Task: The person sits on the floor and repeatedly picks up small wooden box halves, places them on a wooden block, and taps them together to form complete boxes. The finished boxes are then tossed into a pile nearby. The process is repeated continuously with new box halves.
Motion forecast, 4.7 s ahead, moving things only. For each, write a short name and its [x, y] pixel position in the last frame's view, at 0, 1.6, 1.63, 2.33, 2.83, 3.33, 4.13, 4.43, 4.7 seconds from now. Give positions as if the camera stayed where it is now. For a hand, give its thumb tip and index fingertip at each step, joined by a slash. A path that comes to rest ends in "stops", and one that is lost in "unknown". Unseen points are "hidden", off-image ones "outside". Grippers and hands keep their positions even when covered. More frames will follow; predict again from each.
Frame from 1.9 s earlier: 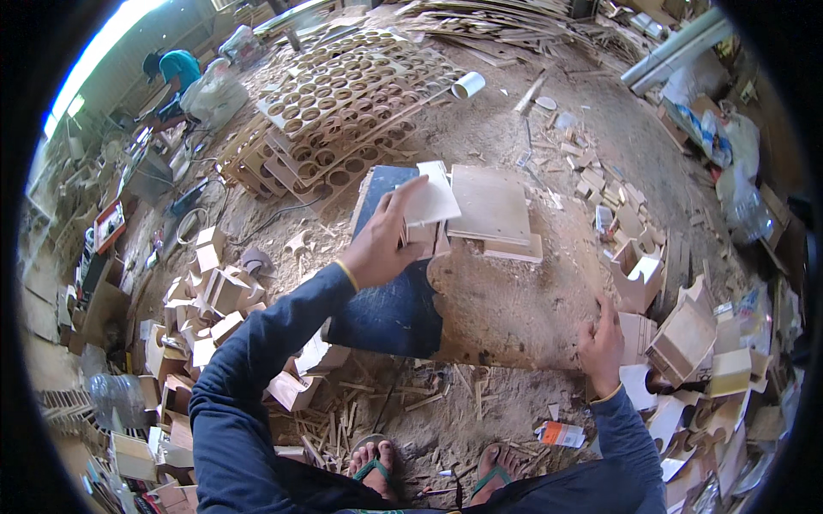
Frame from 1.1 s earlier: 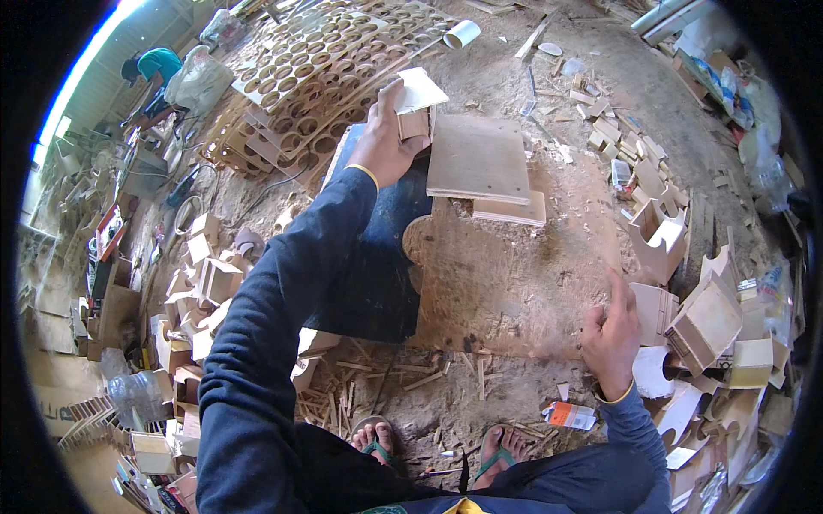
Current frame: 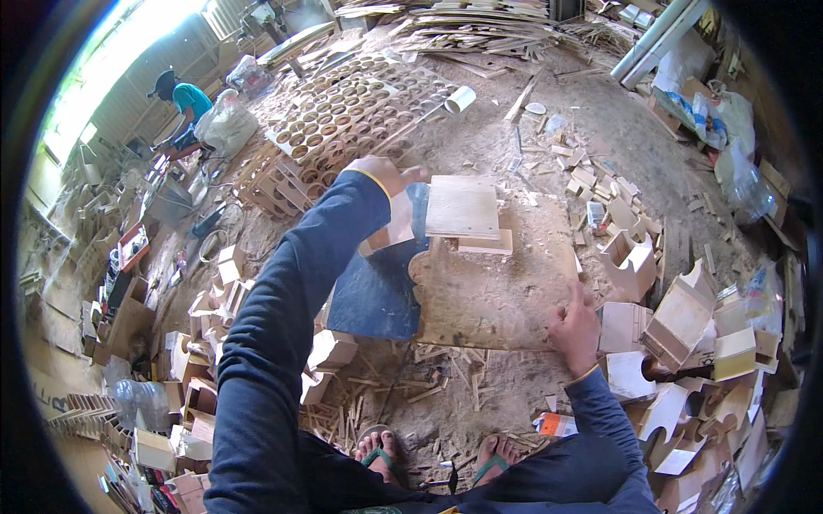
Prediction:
small plywood box: [390, 221] [413, 171] [412, 170] [400, 148] [325, 255] stops
small plywood box: [234, 301] [234, 301] [234, 301] [234, 301] [234, 301] [251, 286] [412, 186] [413, 180] [414, 176]
left hand: [417, 178]/[386, 179] [425, 197]/[411, 203] [426, 198]/[413, 203] [409, 155]/[404, 151] [274, 265]/[264, 265] [250, 290]/[246, 281] [416, 222]/[402, 223] [416, 215]/[402, 214] [418, 207]/[404, 208]
right hand: [559, 308]/[573, 282] [570, 316]/[575, 283] [571, 316]/[575, 284] [591, 311]/[590, 283] [595, 308]/[595, 280] [590, 309]/[590, 284] [570, 315]/[575, 286] stops

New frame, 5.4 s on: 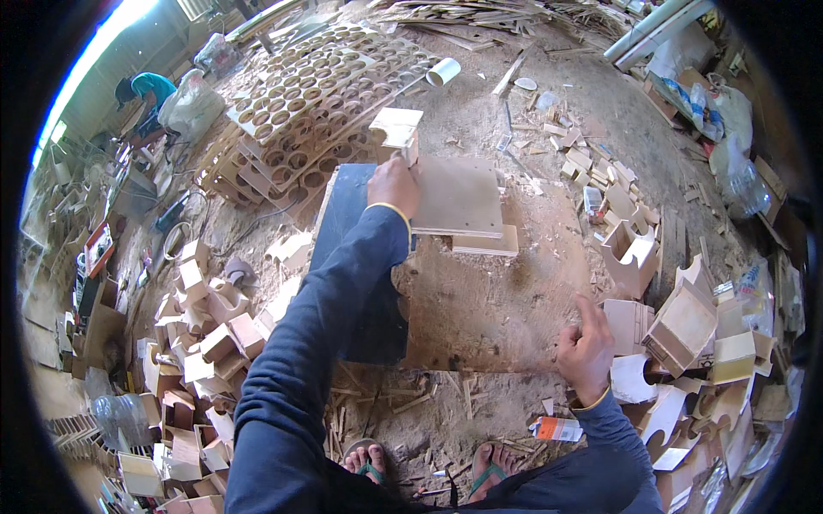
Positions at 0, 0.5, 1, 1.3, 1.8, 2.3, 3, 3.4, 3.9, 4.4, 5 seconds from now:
small plywood box: [397, 135] [344, 205] [387, 174] [390, 163] [400, 144] [349, 116] [336, 233] [336, 233] hidden hidden hidden
small plywood box: [244, 334] [244, 334] [244, 334] [244, 334] [244, 334] [244, 334] [244, 334] [247, 327] [236, 237] [374, 198] [396, 164]
left hand: [415, 166]/[397, 169] [354, 141]/[356, 134] [391, 223]/[380, 157] [392, 194]/[386, 144] [401, 177]/[390, 130] [344, 147]/[328, 131] [252, 338]/[234, 314] [249, 328]/[242, 307] [221, 232]/[236, 218] [379, 213]/[369, 217] [398, 187]/[383, 203]
right hand: [576, 326]/[582, 293] [578, 325]/[582, 293] [577, 322]/[581, 293] [577, 322]/[581, 292] [582, 324]/[584, 292] [597, 318]/[594, 290] [596, 310]/[593, 283] [595, 311]/[594, 284] [588, 317]/[589, 290] [578, 318]/[585, 288] [578, 321]/[582, 290]

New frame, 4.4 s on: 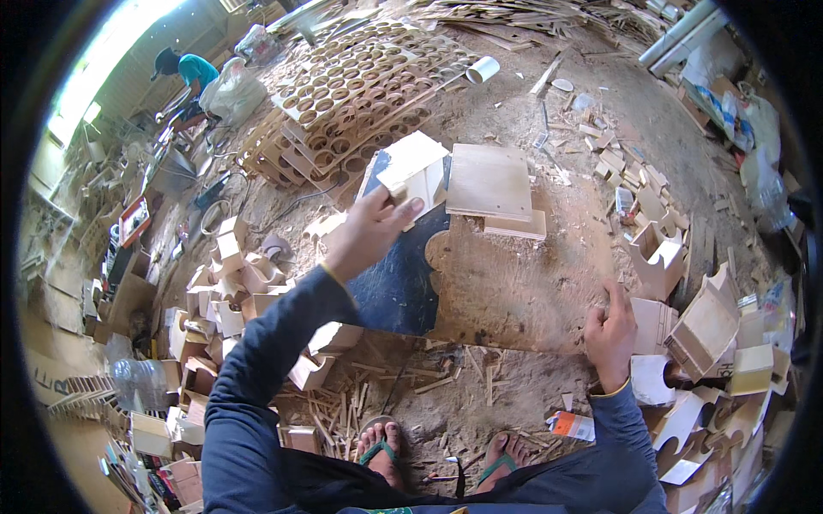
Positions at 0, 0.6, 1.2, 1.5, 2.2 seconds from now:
small plywood box: [414, 173] [434, 147] [436, 142] [436, 139] [437, 135]
left hand: [417, 189]/[408, 194] [436, 170]/[422, 184] [438, 166]/[426, 177] [440, 164]/[427, 176] [441, 157]/[429, 167]

